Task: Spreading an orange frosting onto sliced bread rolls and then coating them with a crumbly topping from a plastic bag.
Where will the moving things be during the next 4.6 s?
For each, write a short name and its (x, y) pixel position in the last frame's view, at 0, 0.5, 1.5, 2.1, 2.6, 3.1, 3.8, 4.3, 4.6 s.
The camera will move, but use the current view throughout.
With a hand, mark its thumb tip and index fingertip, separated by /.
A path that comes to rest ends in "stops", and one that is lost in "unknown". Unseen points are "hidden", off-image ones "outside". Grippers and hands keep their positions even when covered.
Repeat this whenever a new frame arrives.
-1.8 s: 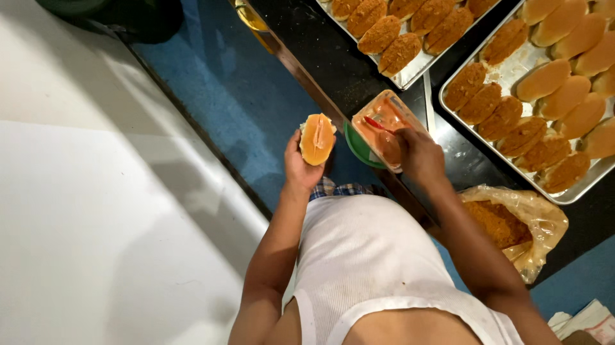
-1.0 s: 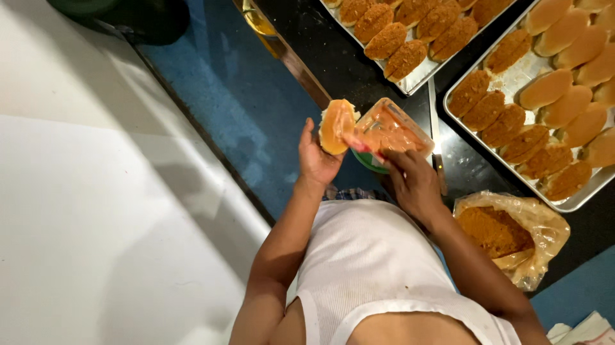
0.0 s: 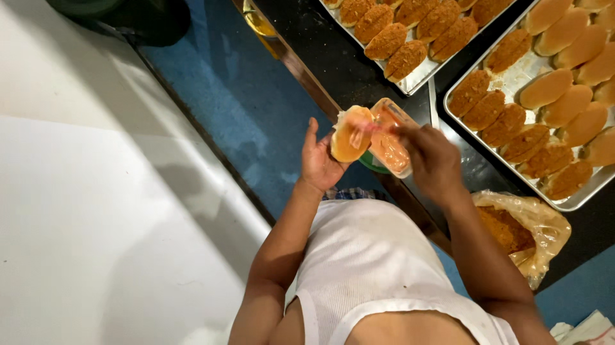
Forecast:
oval sliced bread roll: (352, 134) (342, 128) (348, 124) (344, 120) (345, 122) (355, 130) (352, 133) (377, 145) (426, 177)
red plastic spoon: (377, 127) (365, 155) (362, 133) (368, 134) (363, 152) (362, 146) (423, 119) (421, 143) (421, 143)
left hand: (312, 120)/(349, 121) (299, 117)/(342, 115) (293, 117)/(345, 109) (289, 119)/(342, 106) (287, 121)/(340, 110) (294, 122)/(351, 117) (294, 123)/(353, 118) (333, 127)/(383, 129) (387, 146)/(436, 159)
right hand: (399, 141)/(393, 133) (391, 164)/(384, 158) (383, 141)/(374, 139) (392, 150)/(387, 143) (386, 161)/(382, 151) (392, 153)/(383, 148) (442, 134)/(440, 121) (479, 186)/(489, 175) (494, 250)/(518, 242)

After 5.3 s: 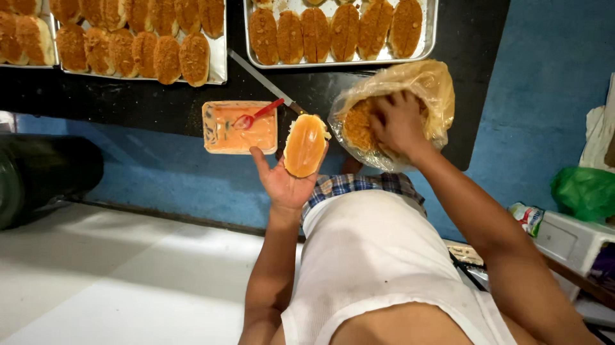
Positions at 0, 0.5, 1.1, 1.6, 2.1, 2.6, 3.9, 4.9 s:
oval sliced bread roll: (306, 146) (310, 144) (316, 140) (340, 140) (385, 121) (381, 134) (386, 120) (362, 131)
left hand: (249, 150)/(298, 129) (256, 145)/(303, 126) (262, 140)/(313, 124) (303, 125)/(339, 124) (402, 157)/(397, 111) (338, 150)/(325, 143) (332, 143)/(330, 143) (341, 149)/(342, 148)
right hand: (365, 128)/(367, 109) (382, 159)/(387, 157) (353, 130)/(353, 109) (388, 142)/(388, 127) (415, 152)/(420, 143) (374, 151)/(374, 150) (410, 112)/(407, 112) (381, 134)/(370, 125)

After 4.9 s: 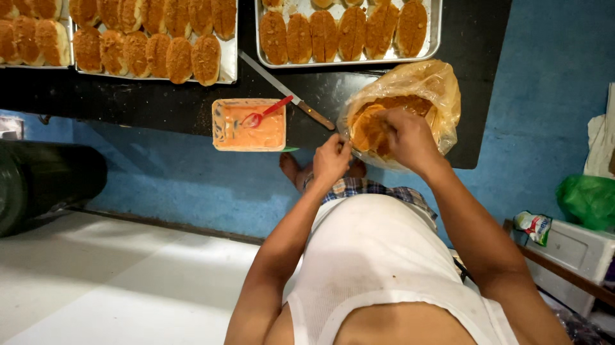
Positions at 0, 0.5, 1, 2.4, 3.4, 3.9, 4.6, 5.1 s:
oval sliced bread roll: (369, 129) (374, 129) outside outside outside outside outside outside
oval sliced bread roll: (324, 3) (324, 3) (324, 3) (324, 3) outside (207, 115) (190, 183) (218, 120)
plastic bag of crumb topping: (401, 114) (400, 115) (399, 115) (370, 115) stops
left hand: (349, 146)/(350, 146) (350, 138)/(355, 140) (345, 142)/(346, 141) (268, 150)/(273, 145) (229, 161)/(232, 154) (180, 107)/(193, 110) (161, 184)/(173, 175) (198, 128)/(201, 125)
right hand: (389, 129)/(379, 120) (376, 146)/(369, 113) (400, 120)/(405, 102) outside outside (246, 67)/(239, 31) outside (194, 128)/(186, 93)

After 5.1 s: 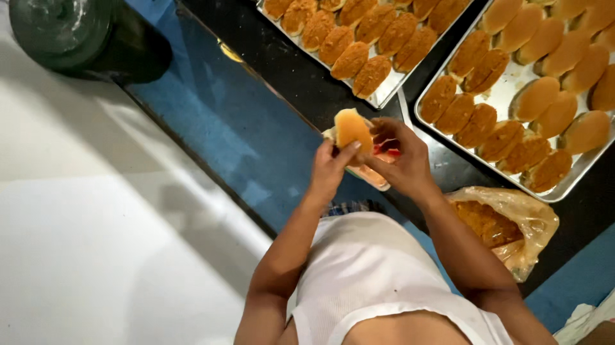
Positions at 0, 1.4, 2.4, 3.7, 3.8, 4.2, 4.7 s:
oval sliced bread roll: (353, 135) (340, 179) (342, 164) (347, 177) (350, 177) (332, 168) (330, 151)
red plastic spoon: (386, 149) (377, 152) (366, 151) (364, 148) (364, 150) (380, 149) (365, 150)
left hand: (354, 145)/(350, 139) (332, 177)/(338, 171) (343, 165)/(330, 151) (334, 171)/(337, 161) (336, 171)/(341, 160) (320, 164)/(320, 157) (318, 145)/(314, 135)
right hand: (363, 151)/(378, 121) (397, 166)/(394, 158) (389, 173)/(382, 164) (380, 161)/(378, 157) (378, 161)/(375, 159) (401, 160)/(394, 163) (396, 164)/(388, 156)

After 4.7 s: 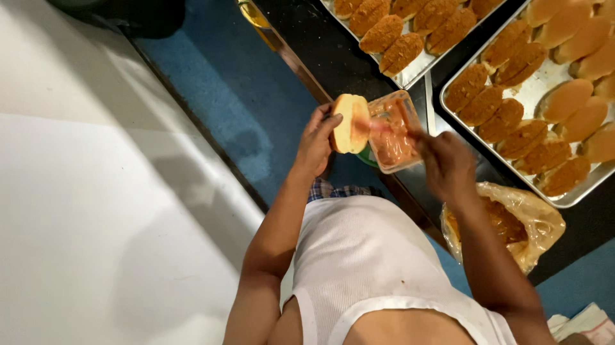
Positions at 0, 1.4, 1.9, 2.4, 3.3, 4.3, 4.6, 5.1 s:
oval sliced bread roll: (350, 124) (321, 119) (353, 126) (344, 147) (352, 114) (367, 127) (367, 126) (357, 122)
red plastic spoon: (386, 127) (410, 131) (405, 134) (383, 137) (389, 153) (393, 123) (387, 124) (363, 155)
left hand: (339, 115)/(335, 105) (303, 115)/(319, 109) (339, 122)/(350, 118) (332, 142)/(347, 136) (336, 108)/(350, 103) (312, 109)/(365, 103) (306, 111)/(362, 106) (299, 113)/(355, 106)
right hand: (420, 144)/(412, 134) (435, 149)/(430, 143) (414, 153)/(418, 140) (395, 155)/(393, 144) (407, 171)/(401, 159) (407, 143)/(404, 136) (401, 151)/(394, 140) (385, 169)/(379, 160)

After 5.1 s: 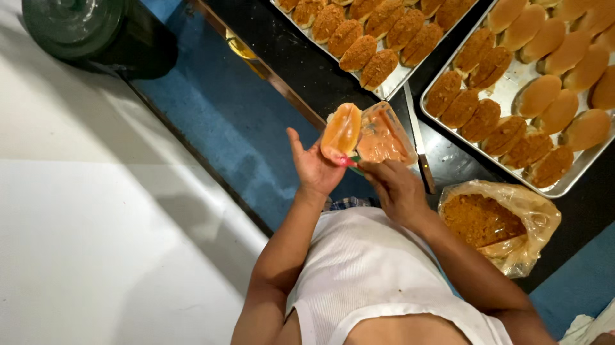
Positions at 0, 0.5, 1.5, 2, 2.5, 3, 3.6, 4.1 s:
oval sliced bread roll: (341, 132) (345, 131) (336, 144) (315, 146) (336, 136) (340, 139) (342, 132) (345, 139)
red plastic spoon: (350, 162) (367, 153) (399, 115) (370, 148) (358, 150) (373, 127) (345, 157) (389, 150)
left hand: (286, 130)/(338, 118) (285, 130)/(339, 116) (275, 140)/(328, 131) (270, 147)/(309, 136) (290, 131)/(333, 123) (288, 131)/(334, 127) (288, 124)/(338, 117) (304, 125)/(347, 124)
right hand: (372, 173)/(365, 166) (387, 171)/(379, 163) (413, 133)/(410, 123) (383, 153)/(381, 153) (377, 165)/(372, 156) (392, 141)/(388, 133) (373, 160)/(365, 153) (453, 188)/(470, 174)

